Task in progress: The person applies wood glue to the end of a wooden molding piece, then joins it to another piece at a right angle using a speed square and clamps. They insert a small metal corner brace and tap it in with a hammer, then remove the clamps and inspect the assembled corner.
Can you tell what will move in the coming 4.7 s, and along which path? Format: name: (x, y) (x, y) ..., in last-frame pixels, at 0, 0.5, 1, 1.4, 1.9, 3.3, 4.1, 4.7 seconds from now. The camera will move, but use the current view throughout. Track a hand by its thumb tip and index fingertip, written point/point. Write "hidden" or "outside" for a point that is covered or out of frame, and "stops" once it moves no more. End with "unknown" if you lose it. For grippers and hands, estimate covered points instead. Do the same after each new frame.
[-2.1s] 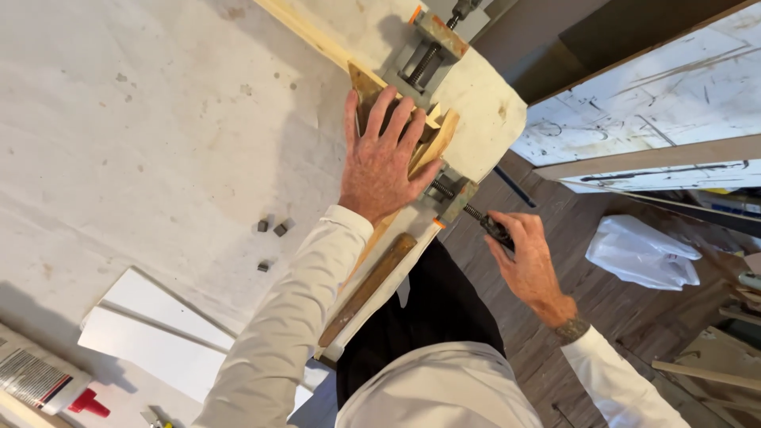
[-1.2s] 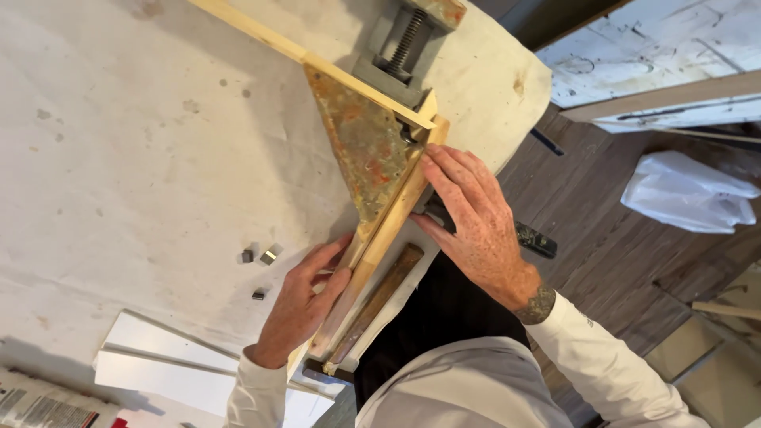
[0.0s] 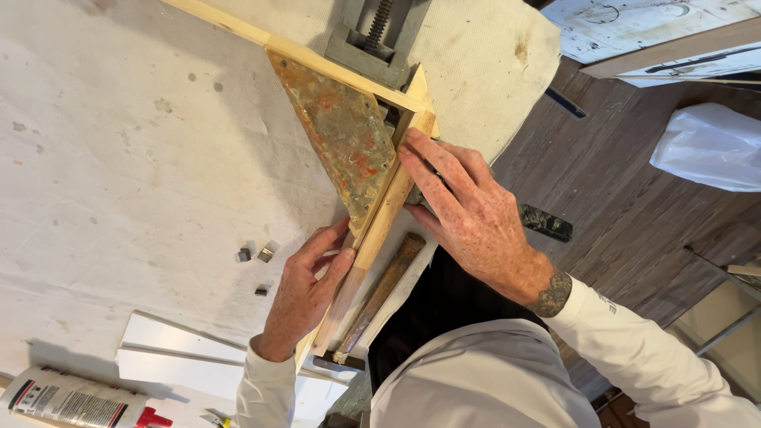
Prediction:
short mitered wood piece: (375, 235) (376, 234) (392, 209) (407, 210) (397, 216) (414, 206) (386, 228) (388, 228)
long thin wooden molding strip: (342, 262) (341, 262) (365, 242) (364, 260) (366, 252) (366, 252) (345, 272) (349, 268)
left hand: (350, 250)/(354, 219) (353, 250)/(352, 219) (386, 205)/(385, 151) (414, 175)/(425, 105) (417, 142)/(394, 104) (365, 213)/(351, 201) (341, 280)/(338, 252) (347, 276)/(345, 246)
right hand: (413, 197)/(405, 152) (411, 198)/(406, 149) (415, 194)/(409, 146) (421, 185)/(419, 144) (420, 184)/(416, 145) (442, 178)/(429, 140) (443, 179)/(424, 146) (432, 185)/(425, 145)

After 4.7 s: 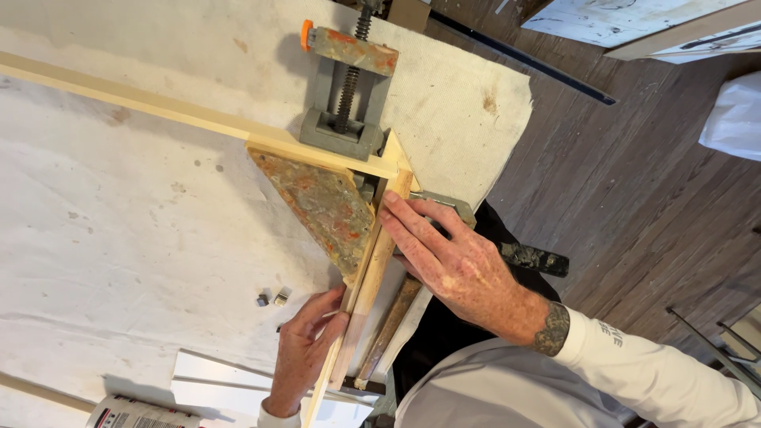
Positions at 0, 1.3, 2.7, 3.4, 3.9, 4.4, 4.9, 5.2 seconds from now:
short mitered wood piece: (372, 278) (377, 276) (371, 273) (383, 228) (381, 203) (349, 288) (381, 208) (384, 200)
long thin wooden molding strip: (345, 311) (347, 312) (339, 311) (322, 358) (308, 348) (320, 326) (291, 370) (304, 325)
black clamp screw handle: (533, 259) hidden (525, 260) (520, 260) (520, 260) (501, 249) (508, 262) (506, 259)
left hand: (344, 318)/(343, 288) (359, 327)/(346, 289) (358, 307)/(327, 282) (422, 249)/(402, 240) (400, 243)/(391, 212) (560, 296)/(574, 281) (405, 238)/(366, 200) (443, 240)/(383, 177)
right hand: (399, 246)/(385, 213) (460, 279)/(475, 227) (512, 270)/(505, 239) (507, 269)/(497, 241) (508, 268)/(498, 241) (502, 268)/(493, 242) (490, 268)/(493, 237) (488, 266)/(491, 244)

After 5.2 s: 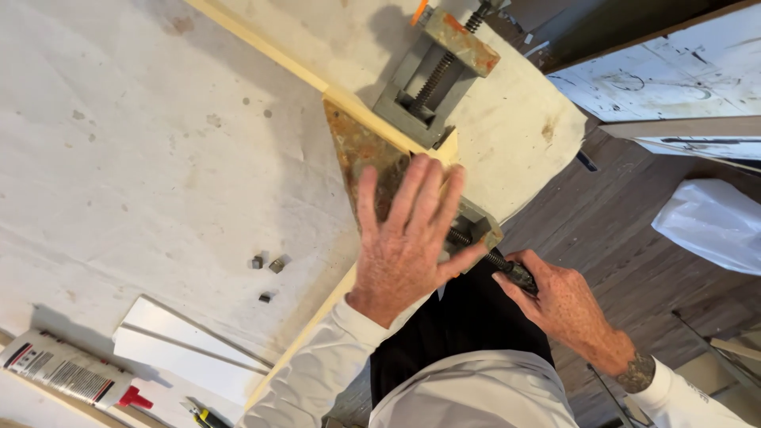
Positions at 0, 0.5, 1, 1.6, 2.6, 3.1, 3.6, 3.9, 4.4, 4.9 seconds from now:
short mitered wood piece: (444, 192) (450, 183) (442, 200) (442, 190) (343, 323) (347, 310) (350, 314) (355, 313) (410, 224) (389, 241)
long thin wooden molding strip: (337, 295) hidden hidden hidden (336, 304) (325, 304) (283, 353) (298, 330) (284, 351) (338, 260)
black clamp screw handle: (523, 279) (522, 278) (527, 283) (521, 276) (536, 308) (536, 308) (525, 281) (522, 278) (520, 273) (521, 269)
left hand: (490, 245)/(455, 170) (474, 237)/(448, 174) (452, 218)/(450, 179) (447, 210)/(455, 172) (446, 237)/(429, 201) (441, 236)/(428, 201) (461, 245)/(450, 184) (455, 238)/(452, 190) (448, 228)/(454, 188) (443, 213)/(429, 216)
right hand: (500, 282)/(505, 263) (498, 283)/(508, 263) (501, 284)/(513, 264) (491, 278)/(505, 289) (445, 182)/(474, 206) (460, 192)/(485, 217) (500, 284)/(519, 272) (487, 276)/(514, 287) (502, 301)/(522, 301) (493, 284)/(505, 280)

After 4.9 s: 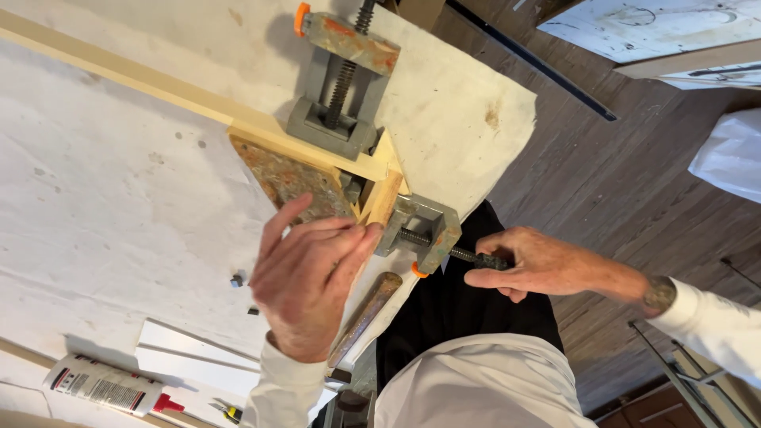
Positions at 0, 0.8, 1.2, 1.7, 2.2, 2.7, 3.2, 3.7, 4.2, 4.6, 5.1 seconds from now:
black clamp screw handle: (496, 263) hidden hidden (518, 271) (518, 271) (518, 271) (526, 271) (542, 249) (527, 251) (528, 258) (518, 306)
left hand: (381, 230)/(359, 240) (382, 226)/(345, 167) (380, 231)/(351, 171) (356, 316)/(309, 267) outside outside (534, 271)/(538, 260) (547, 220)/(554, 263) (536, 225)/(541, 262) (532, 232)/(547, 265) (271, 334)/(252, 340)
right hand: (470, 280)/(487, 272) (420, 260)/(421, 141) (418, 255)/(415, 143) (575, 158)/(509, 122) outside outside outside outside (480, 155)/(405, 173) (536, 153)/(487, 161) (568, 267)/(564, 244)

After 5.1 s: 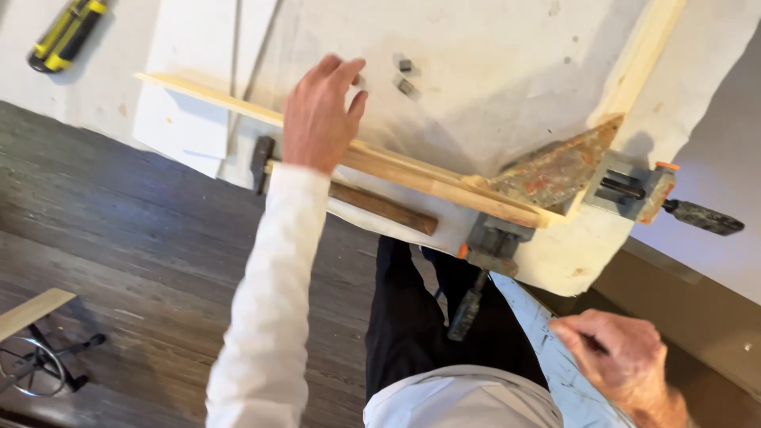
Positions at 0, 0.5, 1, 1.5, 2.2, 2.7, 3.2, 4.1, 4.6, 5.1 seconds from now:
hammer with wooden handle: (351, 197) (351, 197) (351, 197) (351, 197) (351, 197) (351, 197) (351, 197) (351, 197) (351, 197) (328, 197)
small stack of metal V-nails: (357, 80) (373, 149) (347, 207) (360, 154) (344, 79) stops
single metal V-nail corner brace: hidden hidden hidden (423, 198) (404, 195) (353, 233) (334, 288) (210, 382) (239, 345) (261, 321)
left hand: (365, 94)/(360, 73) (369, 152)/(378, 134) (342, 213)/(354, 203) (356, 163)/(368, 146) (356, 170)/(361, 154) (348, 239)/(331, 245) (229, 305)/(192, 299) outside/(122, 414) (179, 373)/(193, 339) (260, 321)/(256, 321)
right hand: (554, 336)/(559, 328) (368, 308)/(378, 267) (345, 204)/(337, 190) (423, 201)/(426, 210) (418, 194)/(422, 216) (378, 233)/(377, 243) (337, 285)/(344, 299) (263, 348)/(286, 363) (249, 348)/(254, 355) (350, 229)/(348, 192)

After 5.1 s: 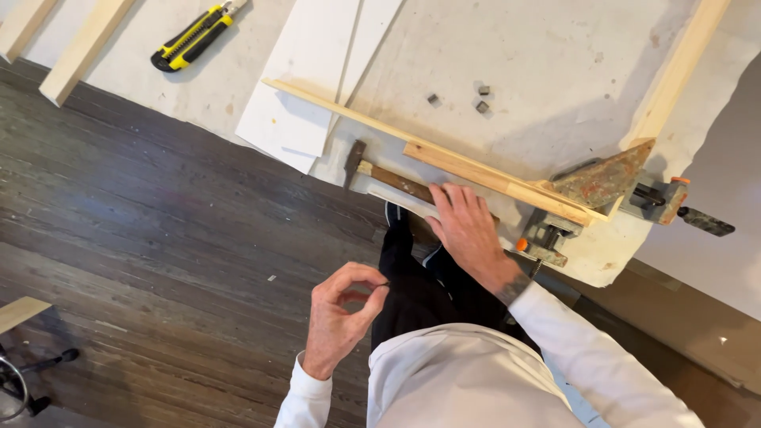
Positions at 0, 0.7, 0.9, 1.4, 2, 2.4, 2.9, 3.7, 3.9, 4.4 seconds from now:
hammer with wooden handle: (419, 190) (750, 176) (692, 173) (676, 166) (690, 192) (724, 242) (693, 255) (659, 290) (653, 293) (645, 291)
single metal V-nail corner brace: (388, 285) (624, 222) (619, 215) (617, 217) (617, 214) (616, 212) (614, 212) (612, 215) (607, 217) (607, 220)
left hand: (384, 286)/(385, 285) (616, 227)/(622, 227) (613, 219)/(619, 219) (611, 220)/(619, 221) (607, 213)/(619, 205) (608, 213)/(616, 209) (606, 213)/(612, 211) (602, 215)/(609, 211) (596, 216)/(606, 212) (594, 214)/(608, 208)
right hand: (427, 221)/(431, 188) (645, 240)/(666, 235) (628, 222)/(653, 227) (607, 219)/(634, 226) (636, 231)/(654, 239) (663, 269)/(675, 276) (673, 293)/(662, 289) (667, 340)/(663, 317) (662, 350)/(669, 317) (656, 346)/(666, 311)

